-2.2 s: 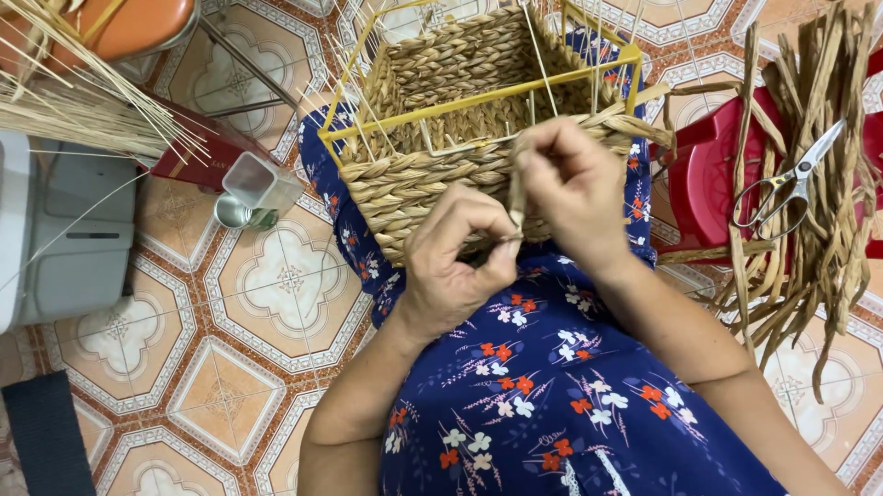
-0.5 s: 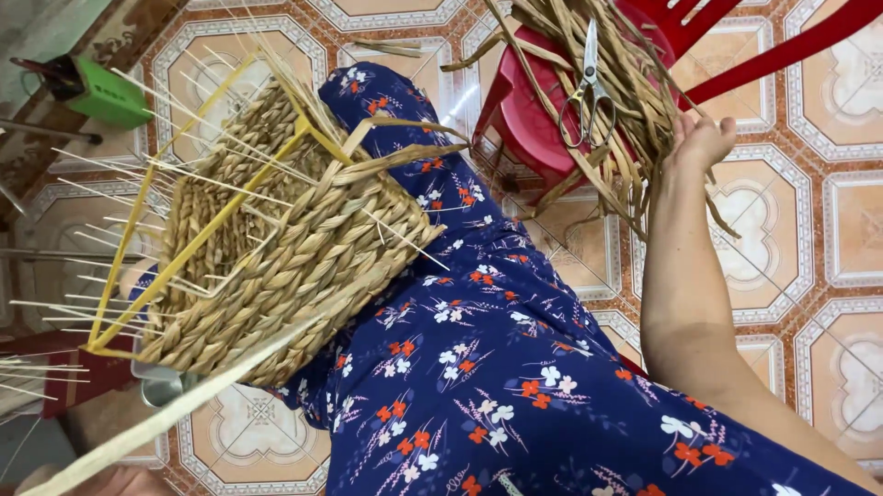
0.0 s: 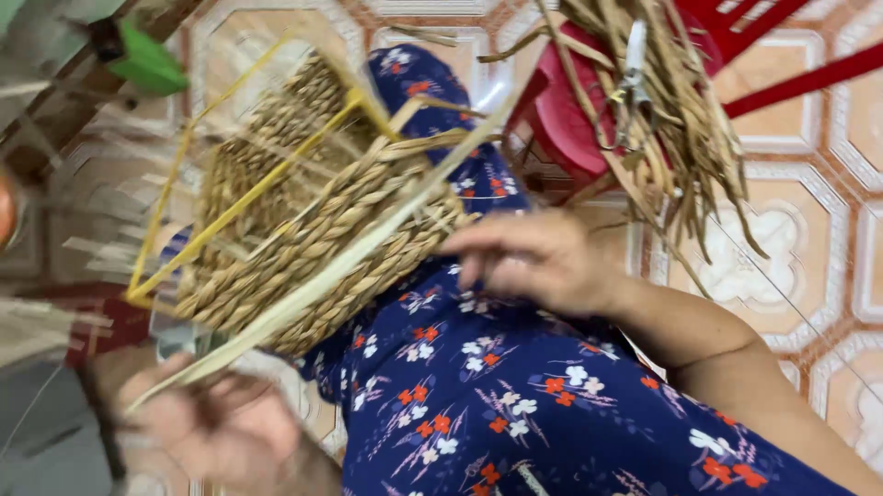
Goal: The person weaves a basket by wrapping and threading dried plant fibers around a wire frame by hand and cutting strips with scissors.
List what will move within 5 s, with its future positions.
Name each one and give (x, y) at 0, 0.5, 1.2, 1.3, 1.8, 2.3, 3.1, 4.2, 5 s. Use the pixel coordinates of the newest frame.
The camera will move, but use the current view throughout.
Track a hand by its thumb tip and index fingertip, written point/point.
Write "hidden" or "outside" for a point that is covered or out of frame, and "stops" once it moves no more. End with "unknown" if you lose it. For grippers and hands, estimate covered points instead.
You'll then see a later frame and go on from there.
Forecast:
woven basket with yellow wire frame: (304, 207) (304, 207) (304, 207) (304, 207) (304, 207) (304, 207) (299, 226) stops
pale flat dried fiber strip: (352, 255) (382, 248) (400, 231) (399, 234) (424, 238) (385, 246) (302, 264) (374, 209) (292, 263)
left hand: (153, 400)/(170, 385) (285, 364)/(273, 363) (318, 388)/(319, 385) (321, 390)/(322, 388) (341, 394)/(345, 385) (241, 350)/(235, 332) (210, 292)/(203, 282) (234, 287)/(223, 298) (242, 307)/(222, 307)
right hand: (511, 263)/(479, 248) (391, 234)/(373, 235) (408, 176)/(419, 184) (407, 177)/(419, 184) (455, 138)/(448, 143) unknown

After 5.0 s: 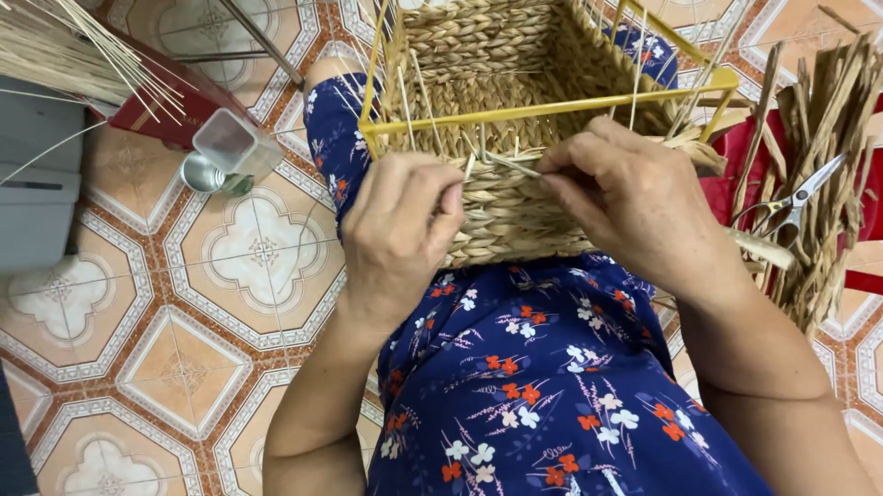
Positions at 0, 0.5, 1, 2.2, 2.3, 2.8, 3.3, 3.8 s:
pale flat dried fiber strip: (531, 171) (550, 184) (554, 216) (560, 215) (560, 215) (554, 222) (543, 231) (576, 209)
left hand: (455, 184)/(452, 173) (448, 186)/(444, 175) (579, 245)/(568, 224) (558, 215)/(543, 206) (556, 215)/(544, 211) (543, 213)/(544, 209) (509, 178)/(518, 180) (543, 186)/(538, 170)
right hand: (548, 183)/(554, 170) (582, 199)/(582, 190) (590, 246)/(595, 242) (574, 223)/(580, 212) (575, 224)/(580, 214) (567, 227)/(570, 220) (562, 242)/(566, 237) (575, 175)/(573, 171)

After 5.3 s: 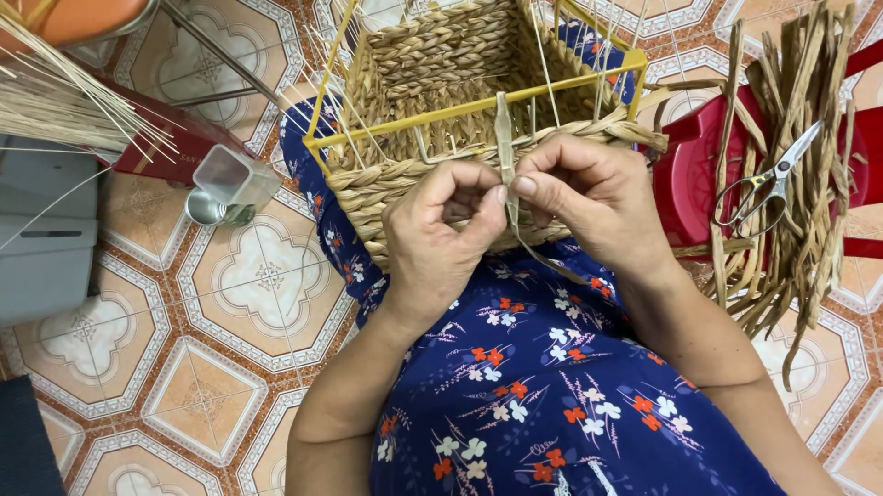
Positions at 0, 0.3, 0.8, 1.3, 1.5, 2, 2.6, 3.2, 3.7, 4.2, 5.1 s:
woven basket with yellow wire frame: (472, 127) (472, 127) (472, 127) (472, 127) (472, 127) (472, 127) (472, 127) (472, 127) (472, 127) (466, 146) (465, 146)
pale flat dried fiber strip: (510, 193) (511, 186) (504, 183) (503, 184) (496, 184) (499, 181) (497, 184) (492, 182) (508, 177) (457, 168) (442, 182)
left hand: (502, 191)/(496, 187) (510, 203)/(496, 191) (486, 187)/(489, 184) (502, 192)/(494, 189) (491, 185)/(486, 179) (493, 188)/(490, 186) (494, 192)/(486, 190) (488, 190)/(485, 184) (432, 202)/(437, 182) (417, 168)/(413, 132) (399, 199)/(389, 195)
right hand: (524, 181)/(525, 187) (524, 178)/(526, 183) (521, 188)/(520, 189) (523, 182)/(517, 185) (514, 201)/(513, 195) (519, 191)/(513, 189) (515, 193)/(518, 191) (512, 202)/(512, 194) (531, 181)/(531, 167) (482, 177)/(508, 177) (462, 188)/(471, 176)

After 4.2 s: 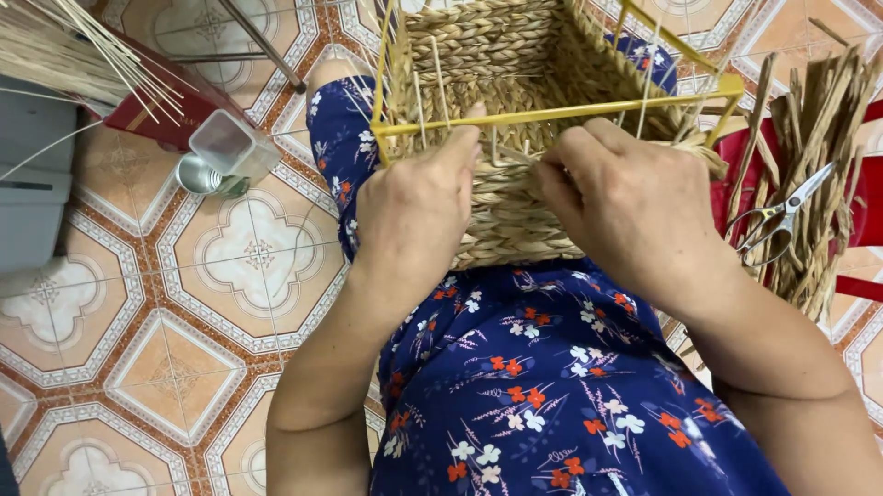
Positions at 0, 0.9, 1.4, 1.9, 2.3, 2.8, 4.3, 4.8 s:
woven basket with yellow wire frame: (531, 135) (530, 135) (527, 134) (535, 129) (526, 128) (528, 129) (521, 126) (520, 119)
pale flat dried fiber strip: (517, 157) (500, 170) (565, 196) (569, 239) (548, 83) (553, 50) (509, 57) (510, 55)
left hand: (474, 152)/(476, 112) (450, 182)/(442, 177) (490, 176)/(497, 154) (496, 163)/(501, 143) (493, 170)/(494, 153) (486, 173)/(491, 157) (488, 180)/(487, 162) (479, 208)/(500, 173)
right hand: (543, 170)/(572, 173) (519, 178)/(531, 167) (609, 235)/(611, 207) (600, 245)/(582, 242) outside outside outside/(526, 3) (510, 85)/(503, 86)

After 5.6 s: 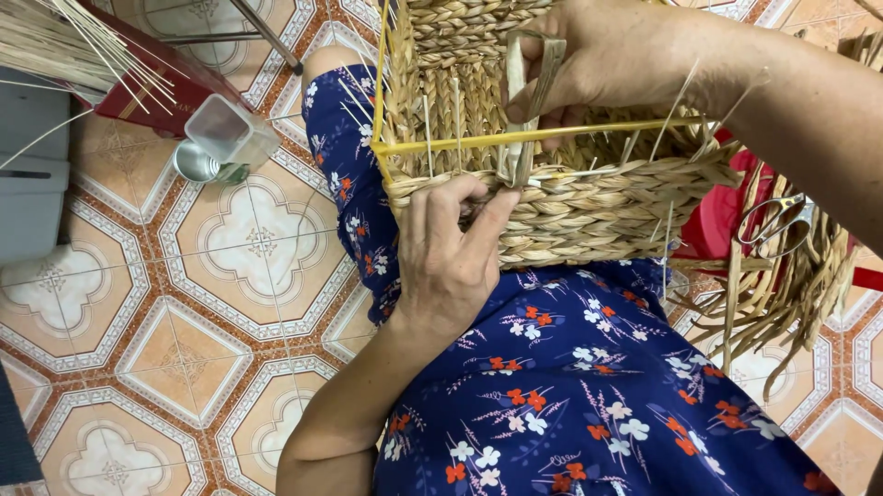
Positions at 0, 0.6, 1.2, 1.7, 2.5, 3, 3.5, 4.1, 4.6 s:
pale flat dried fiber strip: (531, 62) (531, 63) (519, 98) (496, 204) (481, 211) (485, 206) (499, 271) (554, 89) (608, 98)
left hand: (491, 214)/(511, 188) (489, 209)/(510, 188) (534, 218)/(494, 191) (473, 270)/(458, 271) (460, 303)/(476, 265) (476, 229)/(488, 247) (478, 244)/(479, 238) (492, 179)/(491, 161) (492, 172)/(484, 164)
right hand: (523, 120)/(530, 109) (527, 125)/(518, 115) (521, 153)/(521, 144) (591, 198)/(594, 161) (519, 176)/(533, 170) (524, 180)/(539, 178) (501, 242)/(495, 229) outside (646, 53)/(624, 48)

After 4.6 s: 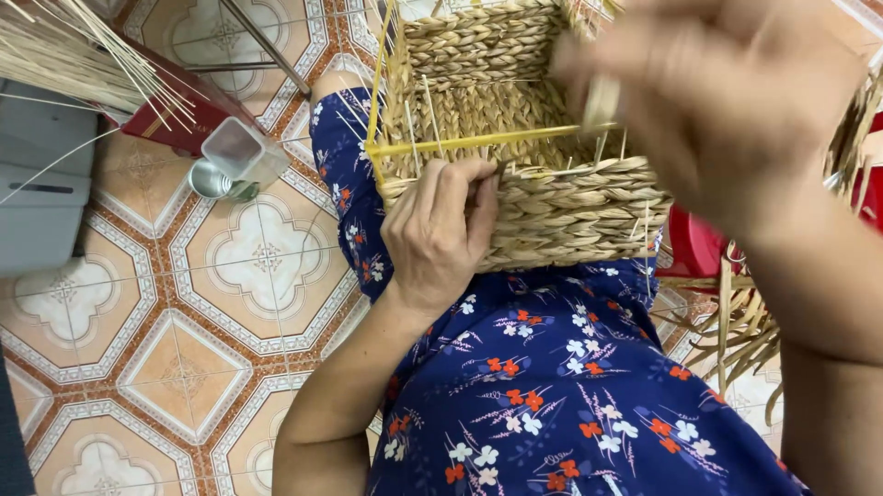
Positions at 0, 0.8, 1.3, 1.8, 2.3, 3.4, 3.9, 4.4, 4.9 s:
pale flat dried fiber strip: (596, 103) (550, 121) (529, 107) (508, 93) (527, 90) (528, 92) (519, 94) (520, 108) (505, 165)
left hand: (491, 175)/(482, 167) (489, 204)/(473, 194) unknown
right hand: (627, 61)/(606, 56) (599, 110)/(565, 81) unknown

